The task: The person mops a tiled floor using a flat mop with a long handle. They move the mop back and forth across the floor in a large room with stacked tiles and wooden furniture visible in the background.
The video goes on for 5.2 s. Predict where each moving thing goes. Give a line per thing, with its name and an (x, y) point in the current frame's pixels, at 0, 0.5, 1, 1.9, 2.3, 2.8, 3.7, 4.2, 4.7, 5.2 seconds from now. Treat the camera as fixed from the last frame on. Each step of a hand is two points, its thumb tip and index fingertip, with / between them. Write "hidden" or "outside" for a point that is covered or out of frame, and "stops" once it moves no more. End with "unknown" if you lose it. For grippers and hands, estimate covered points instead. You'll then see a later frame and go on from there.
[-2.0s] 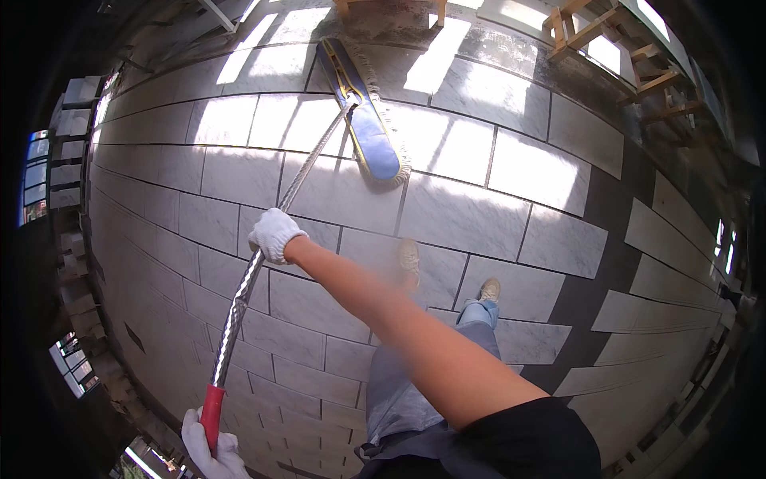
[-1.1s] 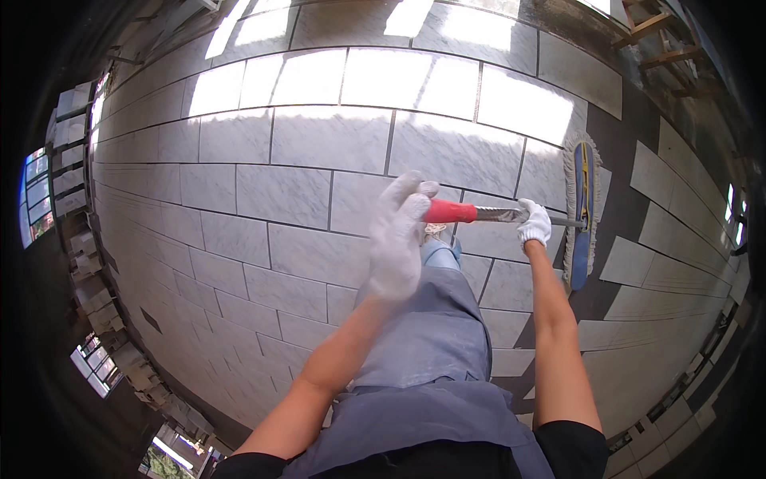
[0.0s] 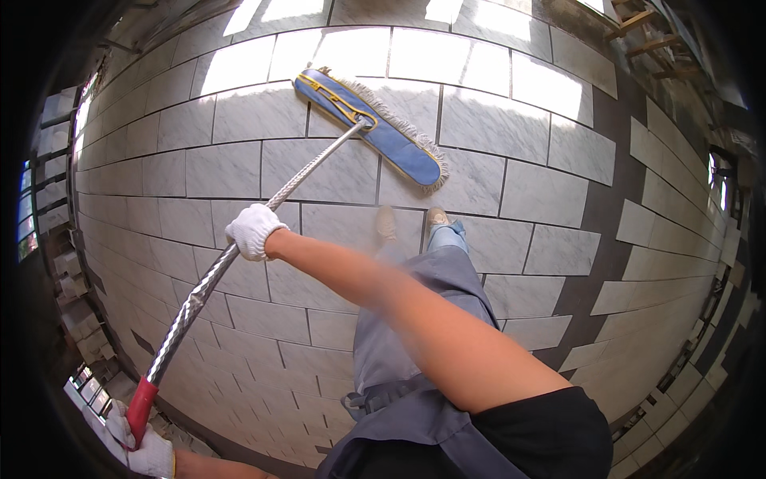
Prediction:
flat mop with blue head and long metal handle: (299, 177) (388, 208) (598, 309) (571, 405) (581, 432) (597, 432) (556, 351) (420, 298) (340, 245) (449, 378)
left hand: (102, 416)/(86, 404) (87, 410)/(67, 369) (574, 308)/(575, 296) (527, 416)/(542, 393) (559, 441)/(584, 432) (567, 437)/(593, 432) (545, 440)/(564, 429) (235, 359)/(247, 325) unknown
right hand: (250, 243)/(246, 244) (300, 244)/(296, 242) (552, 278)/(553, 269) (627, 409)/(636, 416) (613, 404)/(635, 392) (510, 339)/(541, 317) (526, 306)/(532, 303) (416, 271)/(412, 263) (254, 254)/(245, 245) (456, 348)/(464, 339)

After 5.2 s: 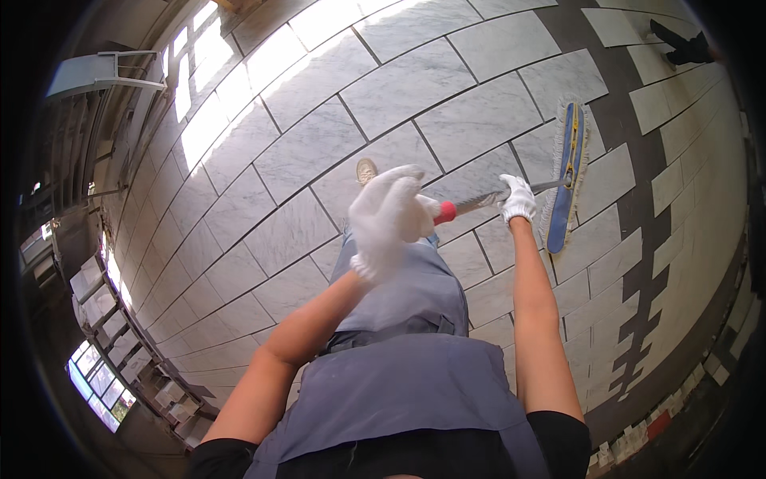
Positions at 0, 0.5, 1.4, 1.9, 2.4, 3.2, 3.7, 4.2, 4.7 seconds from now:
flat mop with blue head and long metal handle: (493, 199) (561, 223) (210, 271) (178, 311) (239, 251) (166, 198) (122, 220) (114, 241) (145, 221)
left hand: (398, 181)/(409, 170) (509, 230)/(513, 223) (174, 413)/(168, 406) (162, 431)/(154, 424) (172, 285)/(179, 278) (122, 240)/(124, 235) (114, 310)/(117, 313) (100, 322)/(97, 326) (111, 253)/(113, 248)
right hand: (504, 193)/(503, 176) (545, 208)/(547, 203) (219, 306)/(217, 305) (202, 332)/(201, 334) (291, 207)/(294, 200) (216, 158)/(216, 156) (139, 234)/(139, 235) (129, 258)/(130, 260) (187, 201)/(186, 195)

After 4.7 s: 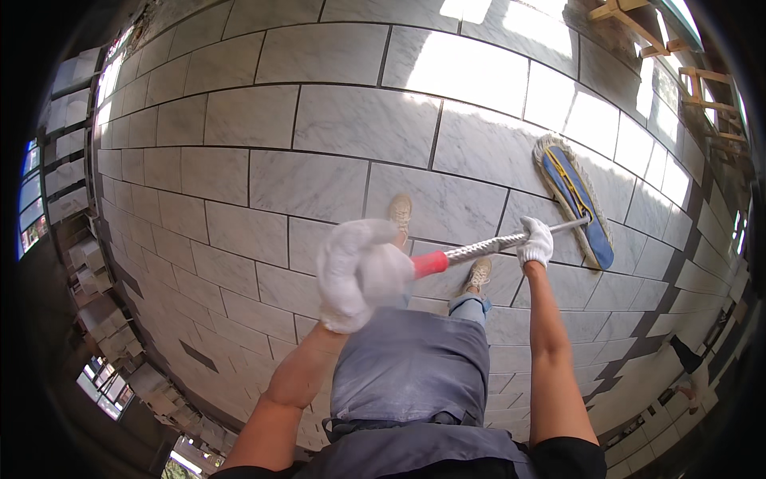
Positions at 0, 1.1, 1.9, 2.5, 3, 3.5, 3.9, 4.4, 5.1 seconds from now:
flat mop with blue head and long metal handle: (510, 241) (343, 263) (312, 334) (194, 247) (432, 414) (457, 436) (445, 412) (528, 409) (546, 391)
right hand: (519, 231)/(524, 222) (272, 264)/(260, 256) (358, 297)/(354, 289) (161, 292)/(156, 287) (407, 374)/(410, 367) (442, 405)/(445, 403) (401, 397)/(396, 395) (506, 387)/(506, 384) (516, 399)/(513, 400)

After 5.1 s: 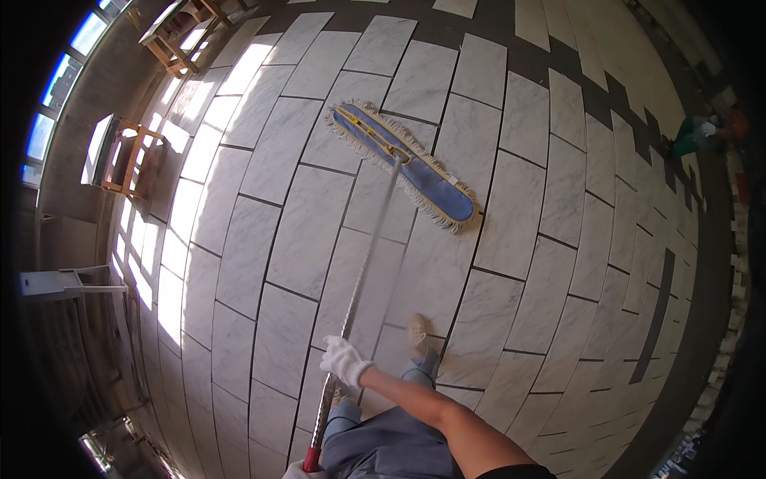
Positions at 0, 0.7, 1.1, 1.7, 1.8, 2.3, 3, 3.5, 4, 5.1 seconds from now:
flat mop with blue head and long metal handle: (357, 293) (489, 170) (406, 323) (447, 232) (461, 209) (489, 201) (505, 225) (433, 278) (318, 419) outside
left hand: (329, 474)/(325, 468) (473, 285)/(461, 281) outside (369, 467)/(343, 439) (393, 443)/(361, 415) (479, 426)/(479, 439) (419, 412)/(411, 399) (400, 417)/(372, 405) outside unknown
right hand: (333, 363)/(335, 367) (467, 212)/(460, 201) (344, 445)/(346, 449) (414, 286)/(416, 288) (428, 257)/(423, 256) (459, 233)/(447, 221) (510, 284)/(520, 240) (449, 251)/(434, 231) (356, 336)/(348, 333) outside

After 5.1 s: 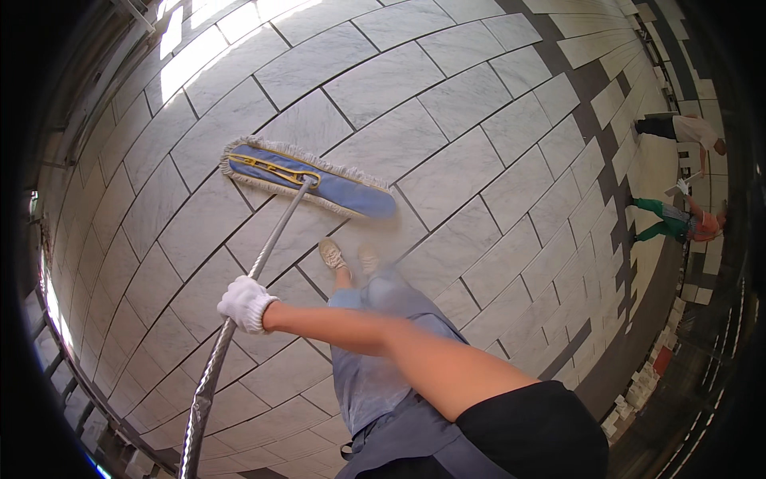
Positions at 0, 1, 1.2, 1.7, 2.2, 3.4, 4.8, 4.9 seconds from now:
flat mop with blue head and long metal handle: (266, 253) (443, 233) (344, 271) (143, 392) (150, 442) (153, 415) (126, 362) (121, 352)
left hand: outside (410, 344)/(400, 328) (274, 389)/(257, 379) outside unknown
right hand: (241, 317)/(240, 317) (453, 211)/(453, 209) (383, 223)/(381, 214) (175, 400)/(170, 400) (169, 421)/(168, 425) (174, 385)/(173, 384) (141, 342)/(135, 336) (135, 332)/(129, 326)

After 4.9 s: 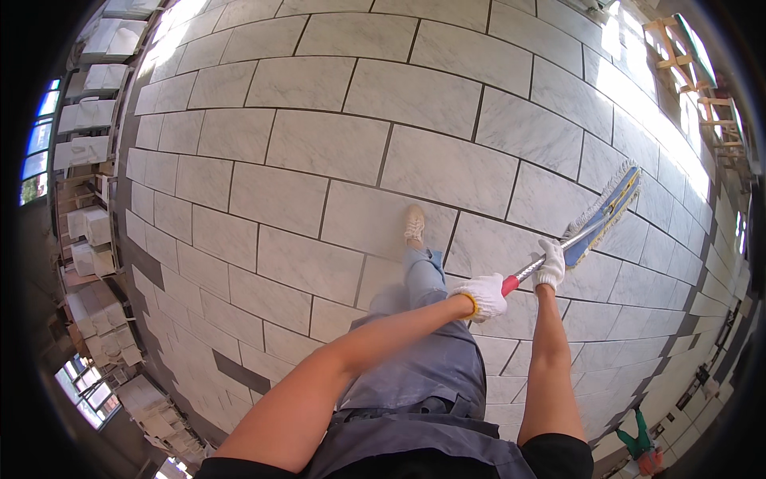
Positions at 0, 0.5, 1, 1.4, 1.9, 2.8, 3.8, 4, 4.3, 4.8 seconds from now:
flat mop with blue head and long metal handle: (534, 267) (408, 165) (190, 111) (199, 93) outside outside outside outside outside outside
left hand: (502, 304)/(494, 294) (271, 220)/(285, 206) (99, 257)/(97, 253) (87, 220)/(89, 215) (235, 47)/(242, 53) outside (156, 0)/(157, 6) outside outside outside
right hand: (538, 256)/(543, 244) (437, 174)/(433, 165) (169, 159)/(170, 160) (179, 138)/(178, 140) (348, 45)/(348, 37) outside outside outside outside outside

